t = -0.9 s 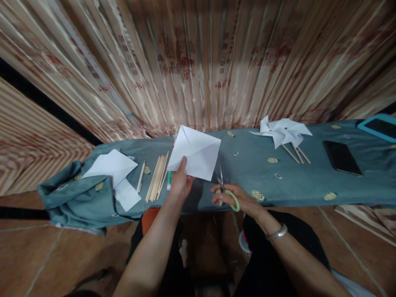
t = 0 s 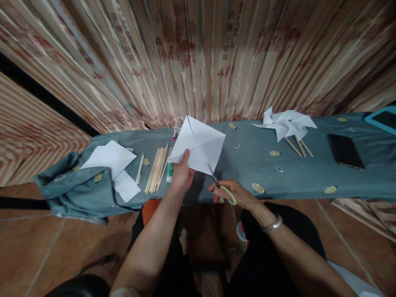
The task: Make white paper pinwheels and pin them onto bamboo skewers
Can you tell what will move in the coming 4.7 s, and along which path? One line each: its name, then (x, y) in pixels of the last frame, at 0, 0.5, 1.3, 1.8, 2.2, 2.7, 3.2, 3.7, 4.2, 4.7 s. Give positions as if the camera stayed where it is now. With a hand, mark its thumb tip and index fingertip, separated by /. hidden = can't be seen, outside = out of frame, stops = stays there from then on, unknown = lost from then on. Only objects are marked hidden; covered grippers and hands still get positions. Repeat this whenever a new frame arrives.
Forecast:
white paper square with diagonal creases: (197, 145) (197, 145) (196, 146) (198, 148) (200, 149) (202, 150) stops
left hand: (189, 149)/(186, 144) (189, 149)/(186, 145) (188, 150)/(185, 144) (190, 151)/(188, 146) (192, 152)/(189, 147) (193, 154)/(191, 148) (194, 153)/(192, 148) stops

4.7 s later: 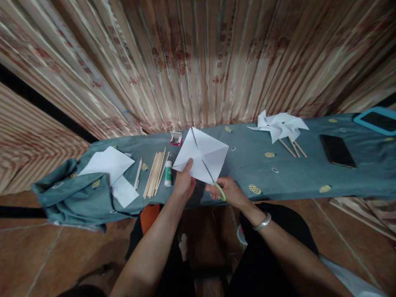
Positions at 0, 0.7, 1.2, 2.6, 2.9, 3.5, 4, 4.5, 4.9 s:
white paper square with diagonal creases: (200, 155) (191, 156) (213, 179) (183, 151) (183, 150) (188, 152) stops
green-handled scissors: (215, 183) (239, 178) (240, 169) (215, 188) stops
left hand: (192, 159)/(191, 154) (182, 159)/(180, 152) (206, 172)/(204, 171) (189, 160)/(177, 149) (191, 160)/(178, 148) (195, 162)/(183, 150) stops
right hand: (204, 190)/(210, 193) (231, 182)/(228, 181) (229, 180)/(229, 171) (208, 195)/(208, 201) (207, 196)/(207, 201) (207, 193)/(207, 198) stops

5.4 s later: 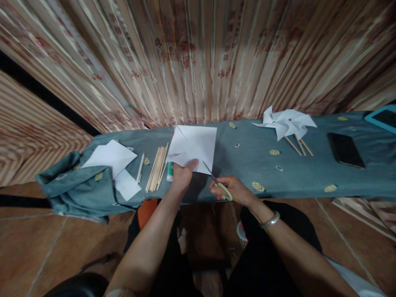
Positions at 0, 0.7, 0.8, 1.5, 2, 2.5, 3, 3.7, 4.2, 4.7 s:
white paper square with diagonal creases: (192, 148) (197, 150) (199, 151) (201, 153) (202, 154) (203, 155) (202, 154) (191, 148) (210, 163) (209, 165)
green-handled scissors: (216, 181) (218, 182) (217, 181) (219, 181) (219, 181) (220, 180) (220, 180) (232, 182) (253, 162) (253, 162)
left hand: (198, 160)/(188, 149) (203, 163)/(195, 151) (203, 163)/(196, 152) (206, 165)/(198, 154) (207, 167)/(200, 156) (208, 168)/(200, 156) (208, 167)/(200, 156) (198, 160)/(189, 148) (213, 171)/(209, 164) (200, 165)/(191, 152)
right hand: (208, 191)/(210, 192) (209, 190)/(211, 190) (209, 189)/(210, 190) (209, 189)/(210, 189) (209, 189)/(213, 190) (208, 188)/(217, 191) (208, 187)/(217, 191) (226, 188)/(229, 182) (251, 167)/(260, 164) (252, 167)/(257, 164)

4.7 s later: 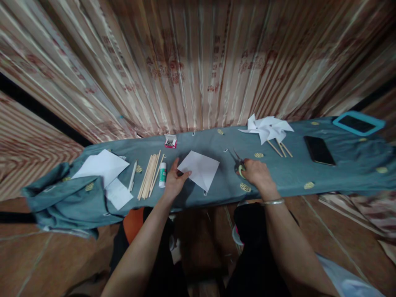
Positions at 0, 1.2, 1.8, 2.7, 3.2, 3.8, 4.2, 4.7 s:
green and white glue stick: (162, 175) (162, 175) (165, 174) (191, 180) (195, 166) (214, 158) (209, 159) (208, 149)
white glue stick cap: (163, 165) (163, 165) (170, 167) (185, 168) (183, 170) (171, 164) stops
left hand: (191, 171)/(182, 159) (185, 177)/(185, 166) (166, 178)/(161, 164) (182, 169)/(181, 162) (187, 173)/(184, 167) (172, 166)/(176, 160) (195, 181)/(199, 171) (205, 194)/(206, 178)
right hand: (239, 170)/(245, 167) (241, 165)/(243, 163) (217, 166)/(216, 163) (187, 178)/(187, 178) (201, 165)/(199, 162) (212, 155)/(215, 157) (211, 155)/(210, 160) (200, 152)/(205, 154)

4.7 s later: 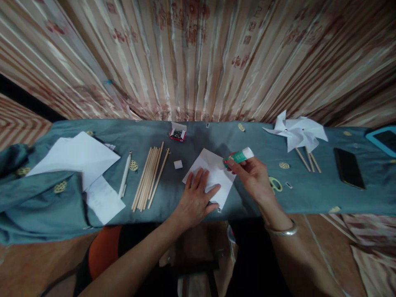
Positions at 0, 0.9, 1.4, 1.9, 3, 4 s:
green and white glue stick: (239, 158) (223, 168) (222, 167) (219, 167) (217, 171) (220, 172)
right hand: (226, 161)/(229, 161) (216, 172)/(219, 169) (214, 171)/(219, 170) (212, 171)/(217, 170) (212, 175)/(215, 173) (215, 177)/(217, 174)

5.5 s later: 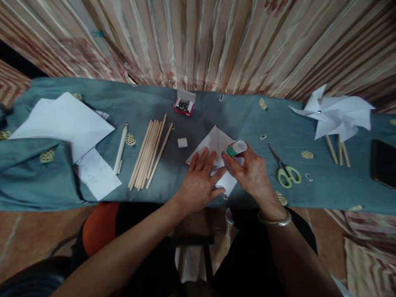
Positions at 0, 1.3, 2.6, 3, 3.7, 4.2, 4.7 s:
green and white glue stick: (234, 149) (233, 153) (243, 146) (261, 143) (237, 142) (219, 146) (217, 150)
white glue stick cap: (183, 143) (183, 143) (183, 143) (183, 143) (191, 139) (198, 143) (202, 150)
left hand: (223, 192)/(226, 169) (224, 192)/(226, 169) (224, 192)/(226, 169) (220, 177)/(220, 151) (193, 144)/(193, 135) (197, 149)/(202, 137) (200, 154)/(207, 145)
right hand: (225, 154)/(228, 151) (224, 159)/(227, 156) (232, 150)/(235, 146) (265, 140)/(257, 143) (241, 144)/(237, 141) (225, 148)/(225, 142) (222, 151)/(221, 146)

